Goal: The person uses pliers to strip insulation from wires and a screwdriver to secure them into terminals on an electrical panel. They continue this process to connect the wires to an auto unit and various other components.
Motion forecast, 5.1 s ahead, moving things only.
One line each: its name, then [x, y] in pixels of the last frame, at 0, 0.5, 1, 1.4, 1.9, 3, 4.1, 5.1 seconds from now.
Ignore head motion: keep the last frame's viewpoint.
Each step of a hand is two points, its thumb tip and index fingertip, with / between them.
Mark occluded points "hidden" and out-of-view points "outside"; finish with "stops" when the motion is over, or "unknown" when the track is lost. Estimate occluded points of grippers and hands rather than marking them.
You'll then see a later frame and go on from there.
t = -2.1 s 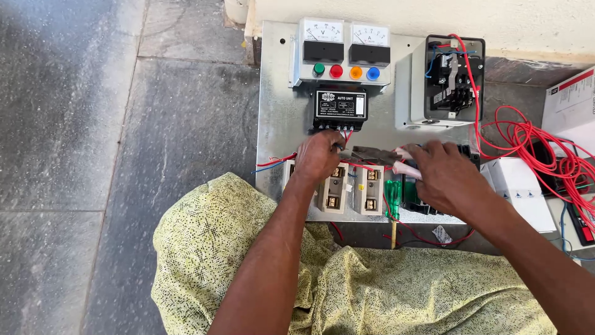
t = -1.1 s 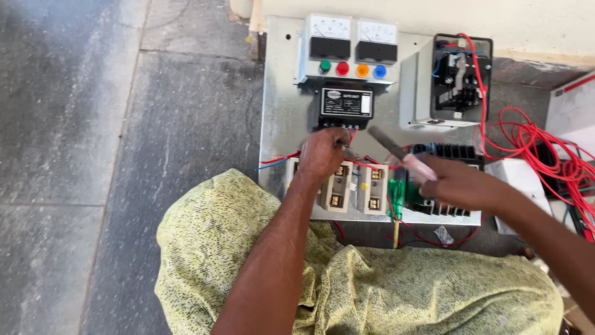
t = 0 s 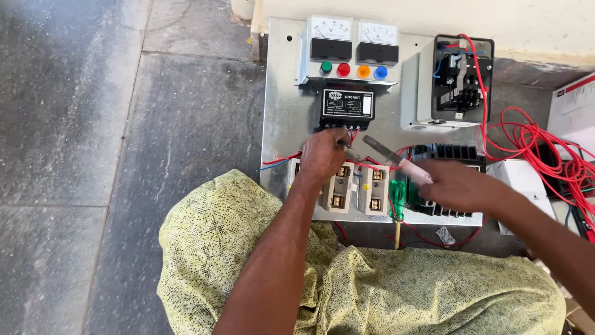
pink-handled pliers: [402, 162] [387, 162] [401, 161] [392, 163] [416, 162] [390, 128] [383, 122] [383, 122]
right hand: [420, 193]/[412, 166] [420, 179]/[421, 164] [422, 190]/[418, 153] [421, 183]/[422, 163] [420, 186]/[404, 176] [380, 146]/[402, 137] [355, 139]/[357, 140] [355, 149]/[351, 139]

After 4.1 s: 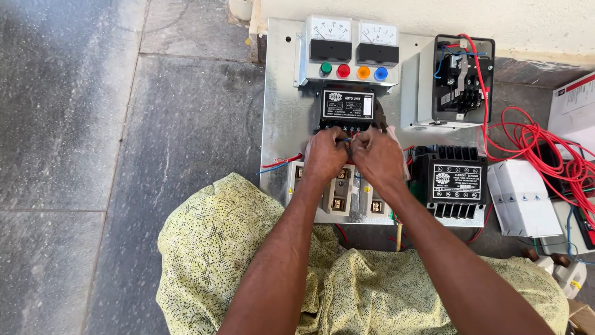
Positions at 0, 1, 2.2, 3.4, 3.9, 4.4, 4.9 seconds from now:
right hand: [358, 141]/[360, 142] [358, 152]/[354, 142] [353, 152]/[355, 139] [357, 143]/[356, 136] [347, 155]/[345, 146] [346, 154]/[346, 151] [352, 148]/[347, 149]

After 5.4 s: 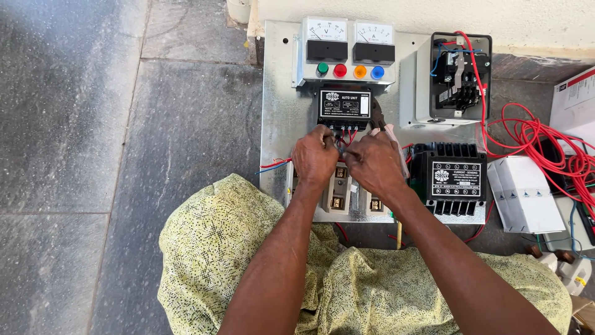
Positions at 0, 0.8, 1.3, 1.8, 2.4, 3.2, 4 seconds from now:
green-handled screwdriver: [399, 229] [399, 229] [399, 229] [417, 212] [535, 169] [368, 112] [347, 115]
right hand: [350, 157]/[348, 156] [358, 151]/[358, 147] [404, 178]/[411, 174] [397, 193]/[409, 179] [462, 121]/[484, 116] [385, 83]/[403, 69] [372, 81]/[364, 91]

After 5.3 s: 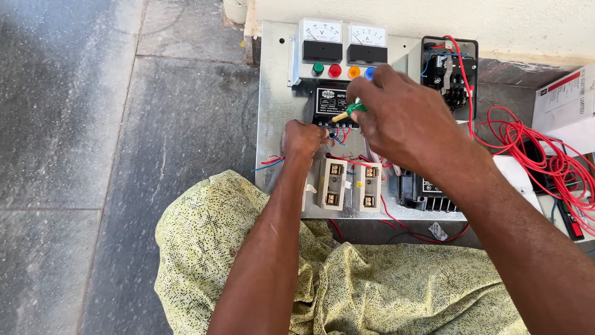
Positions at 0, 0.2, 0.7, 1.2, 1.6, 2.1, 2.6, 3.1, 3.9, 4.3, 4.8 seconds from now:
right hand: [349, 114]/[353, 89] [351, 114]/[363, 96] [347, 120]/[363, 82] [356, 113]/[359, 90] [350, 111]/[352, 94] [349, 116]/[355, 91] [351, 113]/[369, 91] [351, 118]/[357, 95] [353, 120]/[350, 95] [354, 119]/[344, 102] [351, 116]/[351, 93]

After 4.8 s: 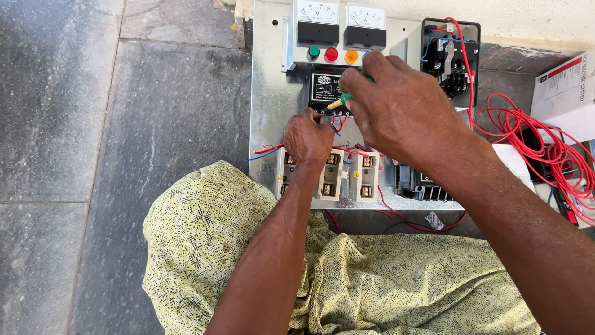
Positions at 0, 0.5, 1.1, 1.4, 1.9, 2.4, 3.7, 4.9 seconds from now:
green-handled screwdriver: [346, 99] [349, 98] [347, 99] [347, 98] [348, 98] [347, 96] [358, 90] hidden
left hand: [324, 120]/[319, 118] [324, 120]/[317, 120] [325, 118]/[318, 119] [324, 117]/[318, 119] [325, 120]/[320, 119] [325, 119]/[320, 120] [322, 120]/[317, 121] [402, 98]/[377, 67]
right hand: [352, 106]/[351, 80] [356, 110]/[352, 80] [350, 110]/[352, 87] [361, 109]/[356, 80] [365, 105]/[353, 78] [355, 105]/[356, 77] [349, 81]/[367, 60] [357, 87]/[346, 63]

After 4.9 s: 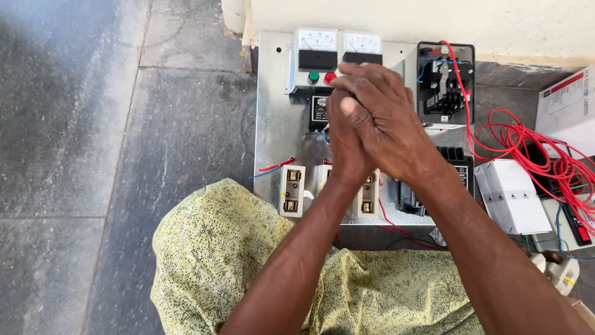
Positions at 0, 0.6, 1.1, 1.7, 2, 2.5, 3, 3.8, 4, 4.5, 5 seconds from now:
pink-handled pliers: [376, 142] [376, 142] [376, 142] [376, 142] [376, 142] [376, 142] [376, 142] [382, 139] [397, 138] [380, 158] [375, 153]
green-handled screwdriver: hidden [361, 100] [357, 103] [351, 106] [349, 107] [383, 144] [410, 173] [393, 220] stops
left hand: [392, 112]/[366, 85] [345, 116]/[344, 111] [331, 120]/[334, 124] [331, 134]/[340, 126] [329, 128]/[335, 124] [330, 134]/[335, 127] [332, 154]/[343, 139] [334, 149]/[343, 140] [333, 145]/[341, 136] stops
right hand: [344, 104]/[336, 82] [365, 79]/[343, 87] [374, 65]/[358, 96] [387, 77]/[365, 107] [345, 75]/[347, 108] [367, 73]/[353, 94] [401, 118]/[396, 137] [373, 148]/[388, 150] [388, 146]/[383, 147] [383, 185]/[392, 153] [381, 181]/[393, 146]

